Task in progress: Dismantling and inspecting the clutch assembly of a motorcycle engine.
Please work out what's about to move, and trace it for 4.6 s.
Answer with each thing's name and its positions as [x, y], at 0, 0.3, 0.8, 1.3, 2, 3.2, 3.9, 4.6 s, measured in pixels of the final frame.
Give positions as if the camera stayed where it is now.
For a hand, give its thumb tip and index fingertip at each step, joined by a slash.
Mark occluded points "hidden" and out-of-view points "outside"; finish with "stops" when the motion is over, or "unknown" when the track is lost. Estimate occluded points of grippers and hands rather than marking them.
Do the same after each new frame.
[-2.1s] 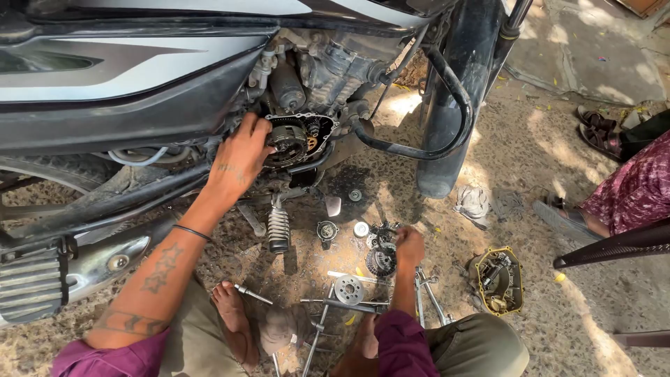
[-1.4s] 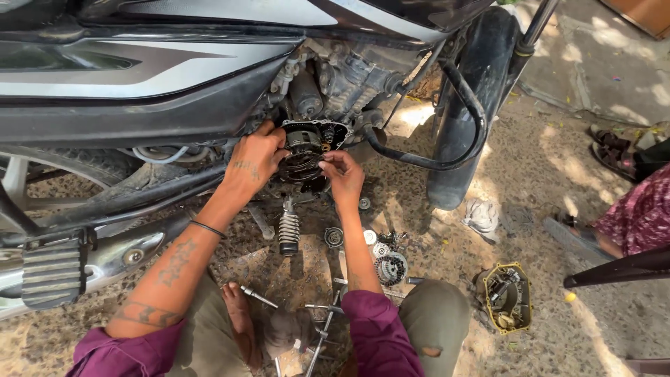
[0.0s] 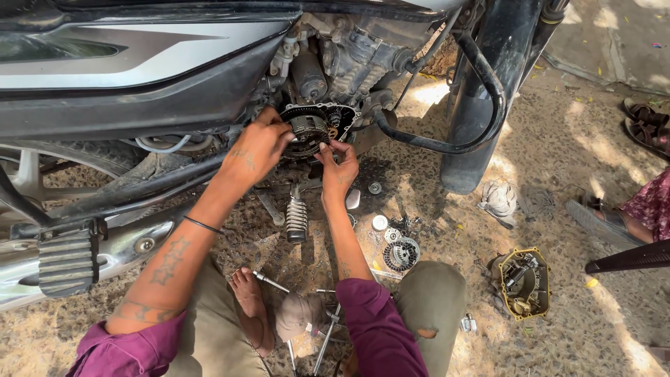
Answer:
left hand: [290, 138]/[288, 130] [293, 142]/[289, 131] [288, 141]/[290, 130] [288, 142]/[286, 131] [286, 143]/[283, 132] [279, 148]/[275, 129] [282, 143]/[273, 127] [288, 145]/[270, 127]
right hand: [324, 145]/[328, 144] [323, 145]/[328, 144] [322, 144]/[329, 140] [319, 145]/[326, 134] [312, 142]/[326, 133] [310, 146]/[323, 138] [309, 145]/[321, 136] [408, 211]/[411, 209]

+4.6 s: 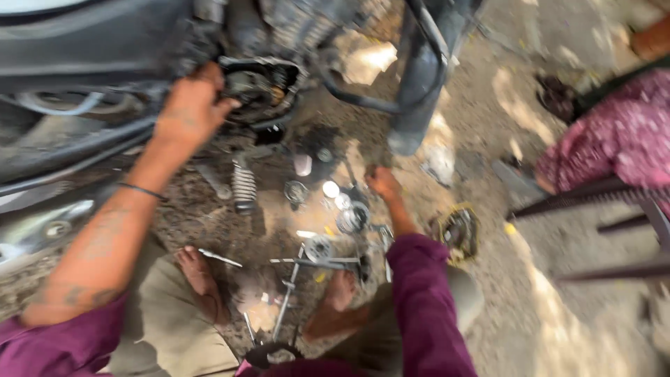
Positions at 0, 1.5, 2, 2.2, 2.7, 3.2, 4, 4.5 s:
dark clutch plate ring: hidden [264, 121] [253, 117] [254, 116] [251, 115] [251, 113] [248, 118] [246, 117]
left hand: [237, 107]/[214, 85] [235, 111]/[214, 92] [237, 111]/[215, 92] [235, 111]/[213, 91] [239, 114]/[214, 94] [235, 115]/[215, 90] [229, 122]/[207, 97] [231, 123]/[208, 103]
right hand: [367, 177]/[370, 175] [286, 122]/[290, 113] [277, 113]/[282, 107] [276, 111]/[282, 104] [273, 108]/[278, 101] [270, 107]/[278, 105] [265, 109]/[275, 108] [262, 107]/[273, 107]

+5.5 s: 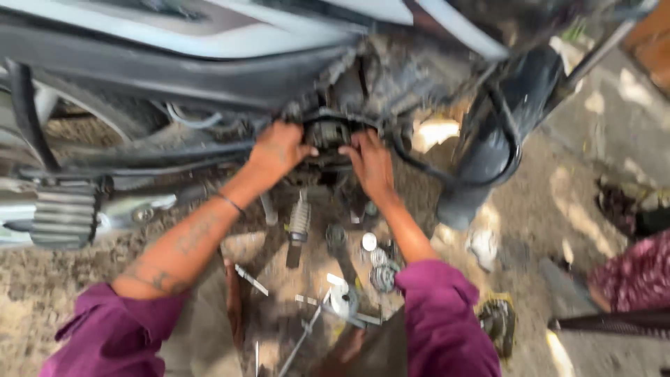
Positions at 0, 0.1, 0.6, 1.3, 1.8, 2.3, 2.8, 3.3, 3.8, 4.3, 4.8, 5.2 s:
left hand: [315, 149]/[296, 132] [317, 150]/[296, 142] [312, 149]/[307, 122] [311, 146]/[306, 119] [313, 146]/[303, 120] [312, 148]/[303, 121] [313, 147]/[303, 116] [312, 148]/[303, 117] [312, 147]/[303, 118] [311, 148]/[309, 128] stops
right hand: [341, 146]/[356, 142] [344, 144]/[356, 140] [340, 144]/[353, 138] [339, 144]/[351, 130] [340, 180]/[340, 175] [323, 174]/[326, 145] [322, 175]/[325, 145] [319, 171]/[323, 148] [316, 162]/[317, 147] stops

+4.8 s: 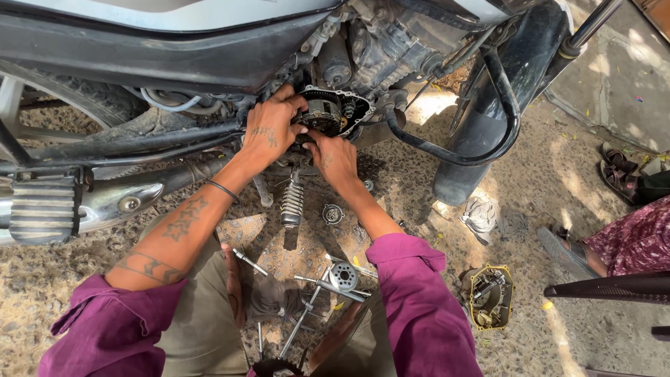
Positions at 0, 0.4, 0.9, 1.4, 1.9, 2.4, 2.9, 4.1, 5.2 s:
dark clutch plate ring: hidden hidden hidden hidden [406, 232] [327, 136] [322, 138] [322, 134] [317, 138]
left hand: [304, 132]/[301, 111] [304, 129]/[300, 110] [304, 131]/[304, 111] [301, 128]/[298, 107] [311, 131]/[309, 107] [304, 135]/[304, 111] [306, 142]/[305, 113] [304, 136]/[296, 115] [300, 137]/[292, 135]
right hand: [306, 144]/[307, 132] [306, 146]/[307, 131] [361, 198]/[372, 199] [386, 241]/[394, 233] [414, 210]/[411, 209] [344, 137]/[351, 127] [340, 136]/[348, 128] [338, 134]/[347, 131] [332, 135]/[348, 133]

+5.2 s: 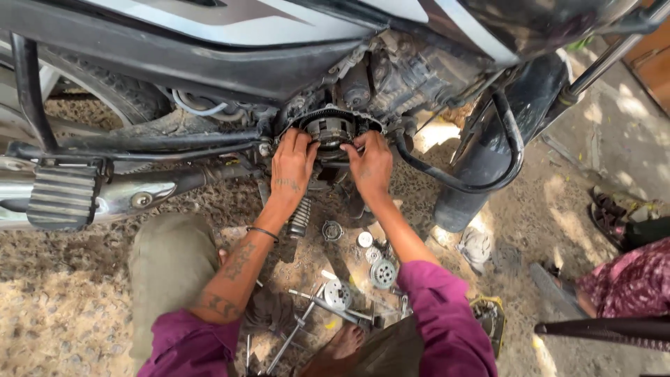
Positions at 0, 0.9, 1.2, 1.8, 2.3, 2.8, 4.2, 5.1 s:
stack of clutch plates: hidden hidden hidden hidden hidden hidden [326, 148] [342, 159]
left hand: [315, 146]/[307, 143] [313, 148]/[301, 157] [313, 147]/[303, 157] [314, 149]/[304, 157] [317, 152]/[306, 161] [313, 147]/[304, 144] [312, 148]/[306, 147] [332, 163]/[320, 149]
right hand: [344, 147]/[360, 146] [341, 149]/[351, 144] [342, 147]/[353, 141] [344, 147]/[352, 141] [343, 149]/[356, 141] [341, 145]/[351, 138] [339, 145]/[347, 133] [356, 161]/[363, 153]

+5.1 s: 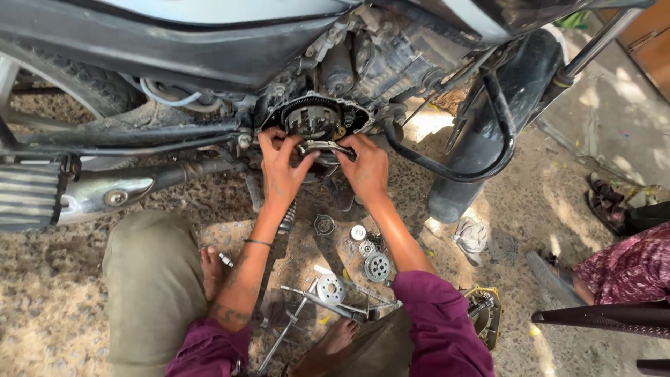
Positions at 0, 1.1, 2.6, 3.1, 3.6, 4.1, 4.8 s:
stack of clutch plates: [323, 148] [406, 264] [396, 247] stops
thin metal clutch ring: hidden hidden [307, 134] [301, 147] [318, 173] [338, 171] [326, 174]
left hand: [314, 153]/[301, 138] [361, 244]/[365, 232] [283, 157]/[280, 153] [292, 155]/[287, 148] [305, 165]/[314, 167] [331, 175]/[335, 172] [319, 192]/[334, 144]
right hand: [339, 151]/[346, 141] [403, 258]/[407, 248] [318, 155]/[323, 135] [308, 156]/[310, 146] [325, 200]/[323, 191] [327, 204]/[350, 139] [313, 212]/[331, 155]

